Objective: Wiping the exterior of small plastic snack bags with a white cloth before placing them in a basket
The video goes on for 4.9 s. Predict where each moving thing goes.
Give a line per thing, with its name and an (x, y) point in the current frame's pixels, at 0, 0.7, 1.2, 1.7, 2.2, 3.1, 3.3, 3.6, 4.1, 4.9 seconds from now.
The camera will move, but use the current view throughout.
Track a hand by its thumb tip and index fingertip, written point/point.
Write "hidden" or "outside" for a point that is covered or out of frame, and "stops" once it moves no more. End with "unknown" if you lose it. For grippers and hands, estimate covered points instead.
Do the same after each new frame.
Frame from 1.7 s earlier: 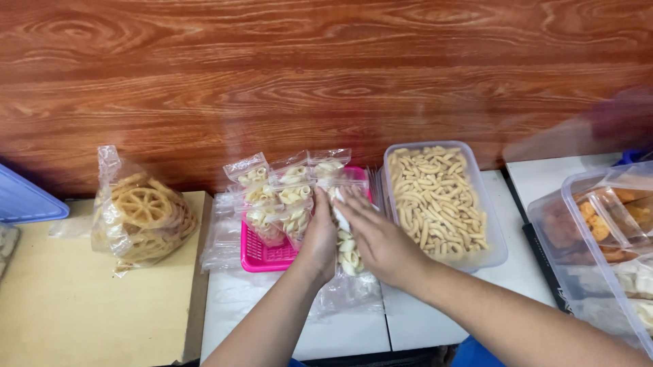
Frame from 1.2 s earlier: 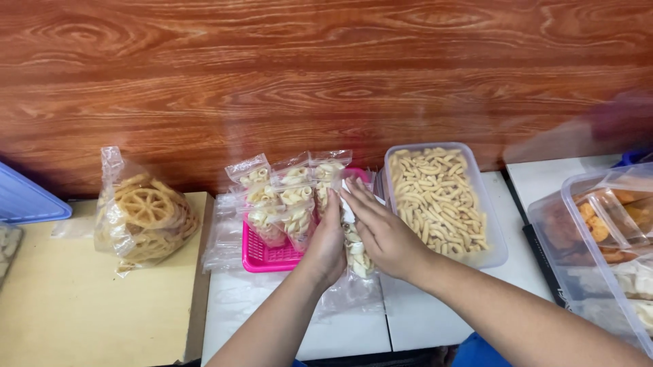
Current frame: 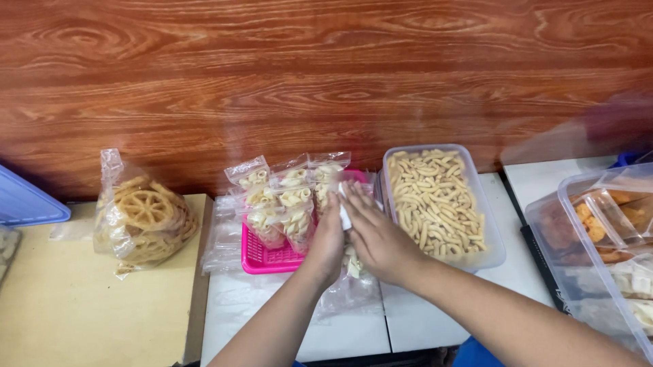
white cloth: (344, 209) (356, 199) (337, 245) (329, 238) (355, 199) (347, 219) (359, 199) (375, 188) (394, 204) (387, 209)
small clear bag of tube snacks: (353, 245) (359, 247) (344, 214) (328, 199) (362, 241) (351, 242) (354, 240) (357, 235) (354, 240) (351, 243)
left hand: (339, 184)/(357, 183) (347, 194)/(360, 196) (313, 183)/(334, 189) (294, 175)/(337, 178) (338, 193)/(360, 196) (337, 190)/(351, 193) (341, 194)/(361, 201) (345, 193)/(354, 201) (348, 194)/(351, 208) (357, 206)/(362, 212)
right hand: (351, 233)/(337, 200) (357, 216)/(351, 184) (351, 258)/(327, 223) (342, 258)/(317, 231) (365, 214)/(348, 186) (359, 235)/(341, 204) (370, 212)/(351, 184) (382, 193)/(367, 180) (384, 202)/(381, 196) (373, 217)/(369, 210)

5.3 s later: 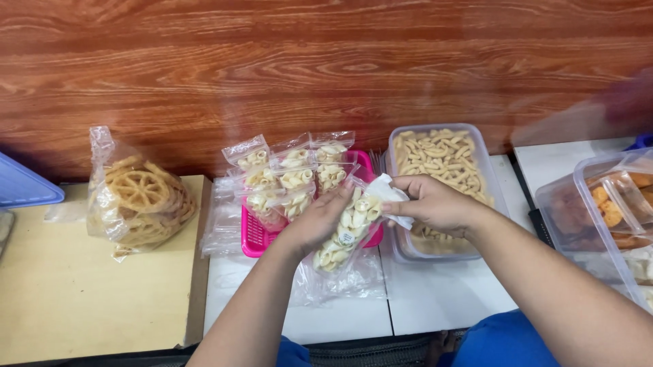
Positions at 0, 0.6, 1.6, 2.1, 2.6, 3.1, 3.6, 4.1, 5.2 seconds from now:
white cloth: (389, 198) (406, 162) (347, 208) (352, 193) (355, 195) (331, 229) (348, 206) (322, 200) (321, 193)
small clear bag of tube snacks: (350, 226) (346, 213) (353, 226) (360, 229) (362, 227) (327, 187) (297, 184) (302, 199) (282, 219)
small clear bag of tube snacks: (297, 206) (297, 206) (297, 206) (297, 206) (297, 206) hidden hidden hidden (282, 222)
left hand: (356, 184)/(354, 193) (337, 164)/(339, 183) (334, 176)/(344, 180) (336, 179)/(354, 186) (341, 173)/(363, 176) (294, 162)/(334, 164) (255, 158)/(285, 153) (307, 195)/(301, 183) (274, 238)/(273, 214)
right hand: (381, 212)/(377, 203) (398, 158)/(398, 160) (358, 226)/(341, 192) (340, 233)/(346, 184) (339, 234)/(348, 177) (329, 275)/(323, 216) (349, 222)/(332, 210) (295, 204)/(293, 184) (303, 208)/(299, 180)

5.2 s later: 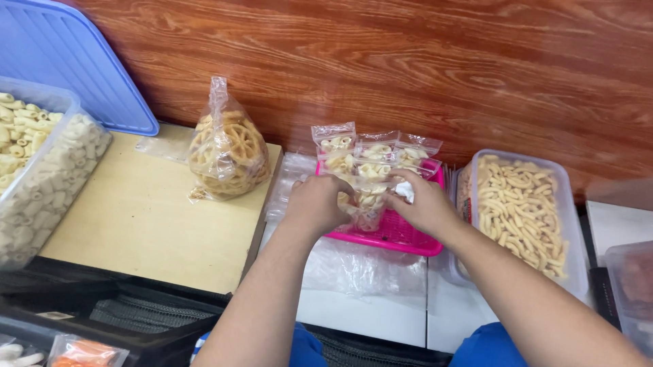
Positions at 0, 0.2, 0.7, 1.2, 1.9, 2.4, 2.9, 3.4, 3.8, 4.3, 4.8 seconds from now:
white cloth: (404, 191) (411, 193) (469, 191) (500, 197) (456, 188) (452, 190) (456, 194) (452, 199) (457, 197) (450, 215) (445, 230)
small clear bag of tube snacks: (343, 207) (349, 204) (334, 217) stops
small clear bag of tube snacks: (369, 206) (376, 208) (415, 196) (446, 220) (444, 234) (436, 224) (436, 228) (432, 225) (434, 230) (437, 249) (437, 274)
left hand: (349, 220)/(351, 198) (367, 223)/(355, 194) (422, 206)/(407, 159) (474, 210)/(462, 188) (463, 236)/(462, 204) (448, 222)/(453, 183) (448, 225)/(456, 191) (441, 228)/(450, 196) (450, 236)/(457, 210) (448, 255)/(450, 231) (454, 271)/(445, 239)
right hand: (384, 199)/(385, 173) (390, 199)/(389, 194) (439, 187)/(438, 180) (498, 193)/(495, 168) (441, 227)/(457, 176) (430, 233)/(450, 183) (432, 239)/(449, 191) (429, 243)/(446, 200) (435, 234)/(451, 192) (442, 249)/(446, 208) (439, 266)/(437, 227)

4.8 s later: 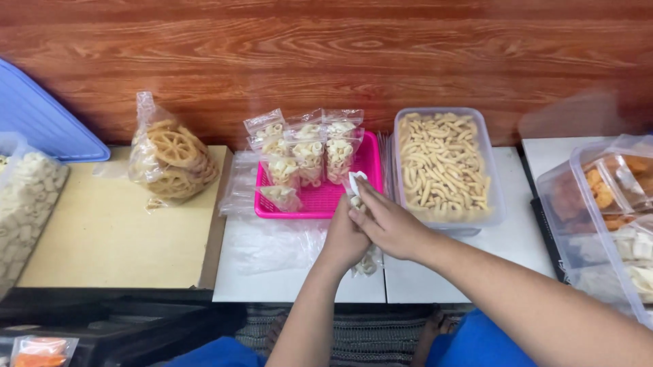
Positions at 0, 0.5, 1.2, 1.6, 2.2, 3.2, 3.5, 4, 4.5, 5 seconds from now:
white cloth: (355, 182) (354, 183) (365, 186) (363, 194) (350, 209) (351, 230) (364, 217) (364, 210) (361, 209) (369, 222)
small clear bag of tube snacks: (361, 224) (359, 224) (363, 221) (360, 228) (349, 243) (355, 258) (352, 245) (351, 239) (350, 233) (344, 249)
left hand: (378, 219)/(368, 193) (375, 228)/(368, 194) (379, 219)/(371, 187) (377, 239)/(370, 208) (363, 254)/(360, 217) (368, 265)/(361, 219) (369, 257)/(367, 218) (369, 245)/(366, 208) (360, 249)/(353, 198) (349, 270)/(348, 218)
right hand: (351, 214)/(352, 182) (354, 213)/(348, 180) (354, 222)/(358, 181) (364, 223)/(359, 189) (346, 239)/(345, 206) (350, 257)/(344, 222) (360, 240)/(359, 209) (359, 231)/(360, 202) (349, 228)/(356, 197) (357, 232)/(362, 213)

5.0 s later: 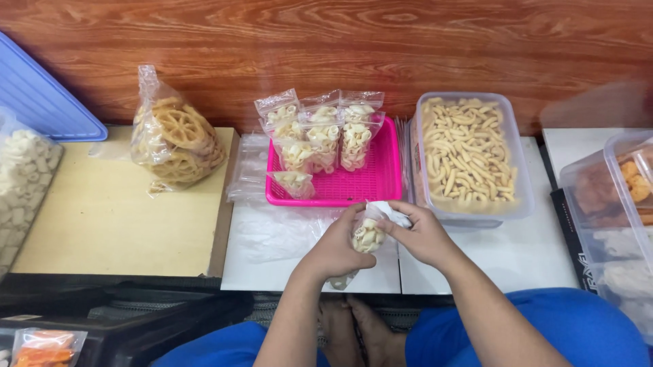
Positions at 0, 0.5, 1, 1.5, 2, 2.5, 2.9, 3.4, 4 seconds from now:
white cloth: (389, 213) (396, 216) (398, 213) (402, 221) (368, 202) (370, 202) (357, 204) (364, 219) (392, 212)
small clear bag of tube snacks: (363, 241) (361, 254) (354, 246) (367, 221) (367, 223) (371, 228) (359, 217) (355, 216) (363, 196)
left hand: (370, 262)/(367, 208) (385, 269)/(384, 227) (378, 221)/(378, 212) (363, 190)/(371, 190) (358, 191)/(365, 185) (358, 187)/(375, 177) (348, 184)/(368, 174) (346, 186)/(345, 180) (359, 186)/(331, 172)
right hand: (377, 223)/(381, 203) (382, 216)/(381, 208) (400, 206)/(395, 196) (409, 231)/(396, 208) (371, 215)/(369, 189) (378, 216)/(371, 187) (355, 234)/(358, 198) (357, 236)/(363, 203) (375, 210)/(369, 199)

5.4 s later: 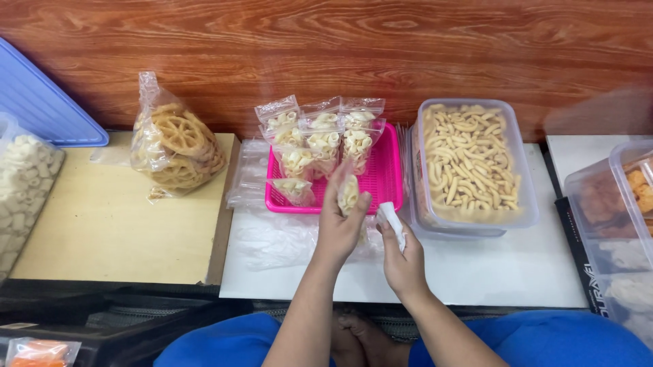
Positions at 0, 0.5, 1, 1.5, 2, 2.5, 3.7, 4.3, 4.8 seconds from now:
white cloth: (392, 223) (372, 214) (380, 208) (394, 215) (396, 226) (391, 218) (391, 226) (381, 222) (377, 225)
small clear bag of tube snacks: (349, 199) (369, 228) (370, 252) (361, 249) (357, 247) (357, 247) (356, 229) (361, 226) (361, 230)
left hand: (369, 191)/(342, 156) (366, 192)/(376, 195) (384, 202)/(397, 223) (378, 207)/(385, 230) (377, 210)/(385, 239) (377, 215)/(375, 225) (351, 194)/(358, 206) (361, 189)/(344, 184) (356, 186)/(360, 174)
right hand: (386, 224)/(383, 211) (372, 233)/(371, 201) (379, 228)/(377, 199) (387, 217)/(383, 206) (383, 226)/(384, 205) (381, 214)/(382, 204) (390, 217)/(386, 205) (373, 226)/(372, 209) (375, 233)/(373, 207)

